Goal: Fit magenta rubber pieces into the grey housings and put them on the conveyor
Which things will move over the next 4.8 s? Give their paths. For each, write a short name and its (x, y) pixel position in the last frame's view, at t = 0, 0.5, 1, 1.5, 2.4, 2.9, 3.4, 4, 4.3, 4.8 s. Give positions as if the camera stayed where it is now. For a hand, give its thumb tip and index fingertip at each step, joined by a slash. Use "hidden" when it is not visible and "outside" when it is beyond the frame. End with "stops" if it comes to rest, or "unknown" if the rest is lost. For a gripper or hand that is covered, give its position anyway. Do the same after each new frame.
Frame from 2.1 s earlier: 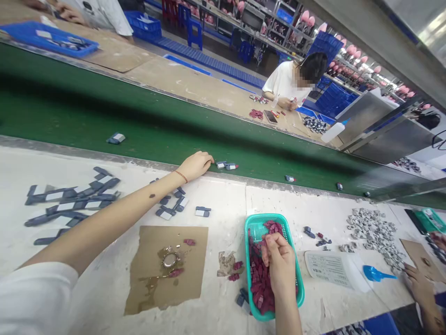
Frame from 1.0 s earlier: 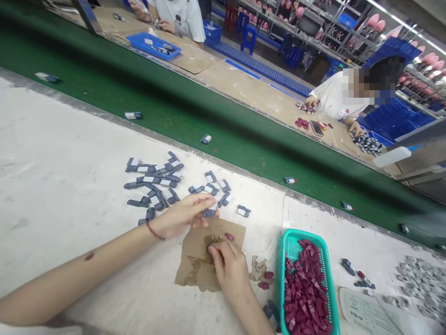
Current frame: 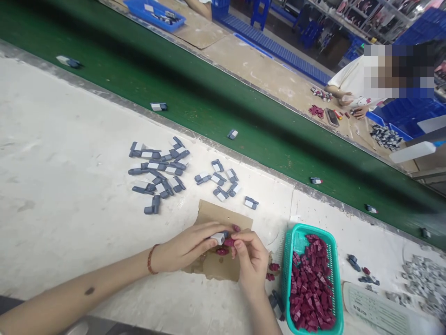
grey housing with white label: (220, 238) (219, 242) (231, 246) (264, 168) (343, 188) stops
grey housing with white label: (233, 134) (233, 134) (233, 134) (233, 134) (286, 153) (224, 192) (206, 209) (212, 226) (211, 228) (252, 251)
magenta rubber piece: (229, 242) (227, 242) (231, 239) (240, 161) (299, 170) stops
magenta rubber piece: hidden hidden hidden (325, 262) (273, 251) (236, 243) (216, 238) (228, 229) (222, 230) (261, 254)
left hand: (219, 239)/(236, 231) (223, 244)/(237, 237) (231, 250)/(241, 243) (251, 168)/(250, 166) (285, 158)/(291, 155) (232, 195)/(232, 188) (215, 210)/(216, 206) (219, 237)/(221, 229) (218, 236)/(221, 231) (235, 254)/(242, 250)
right hand: (239, 238)/(230, 240) (230, 240)/(222, 244) (243, 243)/(237, 249) (317, 261)/(310, 255) unknown

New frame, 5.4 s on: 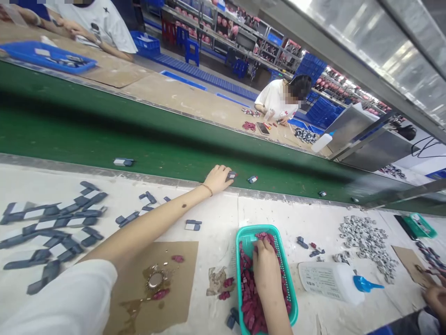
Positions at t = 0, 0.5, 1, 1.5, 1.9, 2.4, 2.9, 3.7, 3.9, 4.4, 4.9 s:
grey housing with white label: (176, 178) (209, 186) (146, 239) (129, 243) (124, 243) (117, 246) (115, 254) (114, 260) (124, 261) (184, 219) (202, 176)
grey housing with white label: (123, 162) (123, 162) (123, 162) (123, 162) (123, 162) (123, 162) (123, 162) (123, 162) (123, 162) (123, 162) (237, 180)
magenta rubber piece: (256, 244) (253, 246) (171, 260) (119, 261) (99, 267) (126, 254) (120, 251) (109, 255) (125, 257) (193, 219) (209, 176)
left hand: (232, 181)/(233, 175) (212, 181)/(214, 186) (153, 244)/(157, 241) (143, 248)/(151, 238) (144, 249)/(150, 241) (135, 252)/(147, 241) (139, 260)/(151, 252) (142, 261)/(160, 259) (153, 270)/(166, 264) (194, 225)/(201, 217) (242, 181)/(243, 174)
right hand: (261, 253)/(249, 247) (251, 249)/(250, 244) (196, 253)/(193, 267) (159, 261)/(158, 271) (145, 269)/(144, 285) (170, 247)/(170, 263) (168, 250)/(166, 260) (158, 262)/(145, 271) (165, 260)/(157, 272) (239, 251)/(235, 250) (249, 257)/(243, 258)

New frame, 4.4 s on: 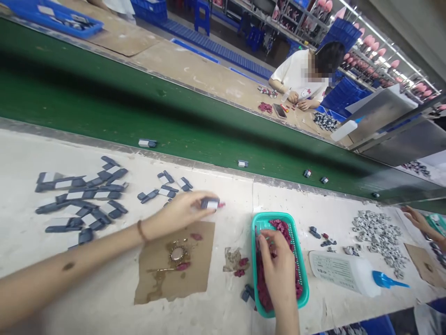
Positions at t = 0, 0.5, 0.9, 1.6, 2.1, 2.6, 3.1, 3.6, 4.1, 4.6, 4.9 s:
grey housing with white label: (210, 203) (229, 160) stops
grey housing with white label: (242, 164) (254, 166) (242, 180) (173, 252) (168, 247) (155, 229) (156, 221) (155, 231) (157, 237) (190, 256) (222, 179)
magenta rubber piece: (222, 205) (236, 159) stops
magenta rubber piece: hidden (265, 241) (266, 243) (166, 252) (149, 254) (151, 248) (149, 243) (144, 235) (146, 237) (197, 255) (230, 180)
left hand: (216, 208)/(221, 201) (260, 168)/(261, 160) (247, 170)/(250, 175) (183, 250)/(185, 259) (180, 243)/(182, 246) (158, 217)/(163, 219) (153, 215)/(166, 210) (164, 227)/(177, 219) (171, 237)/(182, 230) (189, 259)/(203, 252) (220, 180)/(223, 174)
right hand: (259, 237)/(255, 236) (265, 243)/(260, 244) (267, 243)/(263, 239) (186, 255)/(188, 256) (176, 257)/(180, 249) (179, 246)/(178, 258) (179, 241)/(180, 250) (179, 239)/(175, 246) (180, 242)/(175, 249) (205, 256)/(205, 264) (277, 236)/(272, 236)

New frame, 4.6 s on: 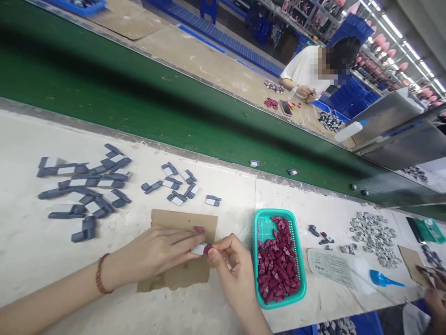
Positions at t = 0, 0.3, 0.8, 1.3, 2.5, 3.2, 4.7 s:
grey housing with white label: (199, 249) (230, 174) (252, 156) stops
grey housing with white label: (254, 164) (254, 164) (266, 169) (225, 184) (174, 228) (166, 231) (231, 152)
magenta rubber piece: (208, 249) (237, 175) (258, 158) stops
magenta rubber piece: hidden (284, 236) (298, 234) (211, 239) (146, 220) (146, 218) (234, 149)
left hand: (195, 252)/(207, 246) (225, 175)/(227, 169) (272, 175)/(276, 167) (240, 173)/(231, 183) (167, 229)/(177, 225) (167, 231)/(177, 228) (214, 202)/(216, 201)
right hand: (211, 249)/(209, 257) (278, 233)/(273, 233) (285, 235)/(279, 233) (216, 241)/(212, 247) (190, 224)/(189, 230) (173, 225)/(170, 232) (265, 245)/(260, 240)

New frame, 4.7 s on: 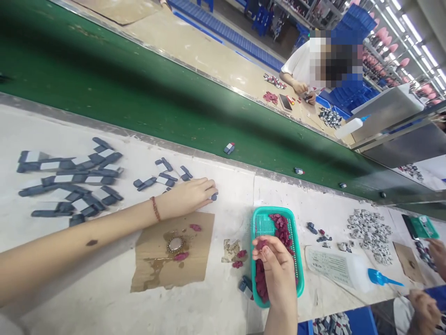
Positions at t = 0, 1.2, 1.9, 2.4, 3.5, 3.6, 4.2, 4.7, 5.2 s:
grey housing with white label: (213, 195) (145, 218) (136, 231) (153, 255) (225, 152) stops
grey housing with white label: hidden hidden hidden hidden (141, 123) (147, 125) (129, 213) (100, 217) (73, 222)
magenta rubber piece: (261, 245) (137, 230) (102, 224) (150, 246) (232, 154) stops
magenta rubber piece: hidden hidden hidden hidden (264, 238) (264, 242) (164, 233) (133, 236) (117, 230)
left hand: (211, 199)/(213, 199) (158, 225)/(170, 214) (158, 232)/(174, 238) (162, 267)/(180, 253) unknown
right hand: (264, 245)/(258, 239) (176, 237)/(170, 248) (168, 232)/(159, 243) (170, 251)/(170, 261) (264, 237)/(260, 238) (262, 239)/(258, 238) (190, 236)/(193, 236) (172, 242)/(163, 247) (177, 235)/(180, 235)

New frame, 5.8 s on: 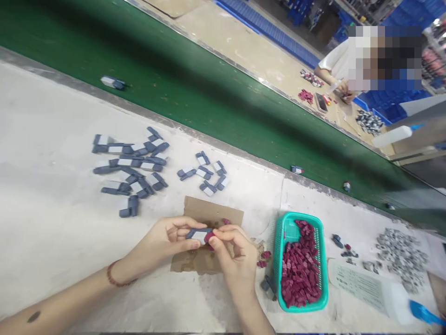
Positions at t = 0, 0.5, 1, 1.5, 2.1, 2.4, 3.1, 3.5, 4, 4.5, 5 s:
grey housing with white label: (199, 236) (267, 185) (281, 165) stops
grey housing with white label: (222, 182) (224, 181) (226, 180) (229, 189) (196, 211) (201, 221) (198, 224) (203, 238) (254, 187) (284, 155) (284, 155)
grey housing with white label: (113, 83) (113, 83) (113, 83) (113, 83) (113, 83) (113, 83) (113, 83) (113, 83) (113, 83) (240, 140) (226, 182)
magenta rubber piece: (210, 237) (276, 189) (287, 169) stops
magenta rubber piece: hidden (296, 237) (296, 240) (225, 244) (208, 236) (217, 225) (205, 222) (216, 238) (267, 194) (290, 158) (290, 158)
magenta rubber piece: hidden hidden hidden hidden hidden hidden hidden hidden (292, 252) (298, 249) (247, 236)
left hand: (205, 244)/(206, 230) (254, 184)/(255, 176) (234, 185)/(235, 175) (229, 197)/(233, 185) (204, 211)/(207, 207) (205, 225)/(210, 219) (204, 227)/(212, 222) (204, 242)/(213, 234) (255, 189)/(254, 183) (252, 145)/(249, 143) (233, 186)/(228, 182)
right hand: (213, 235)/(208, 240) (292, 239)/(286, 230) (289, 236)/(288, 234) (224, 239)/(218, 242) (216, 233)/(210, 237) (227, 220)/(226, 226) (215, 220)/(211, 226) (215, 231)/(212, 243) (296, 250)/(291, 254) (299, 249)/(295, 247) (248, 236)/(245, 236)

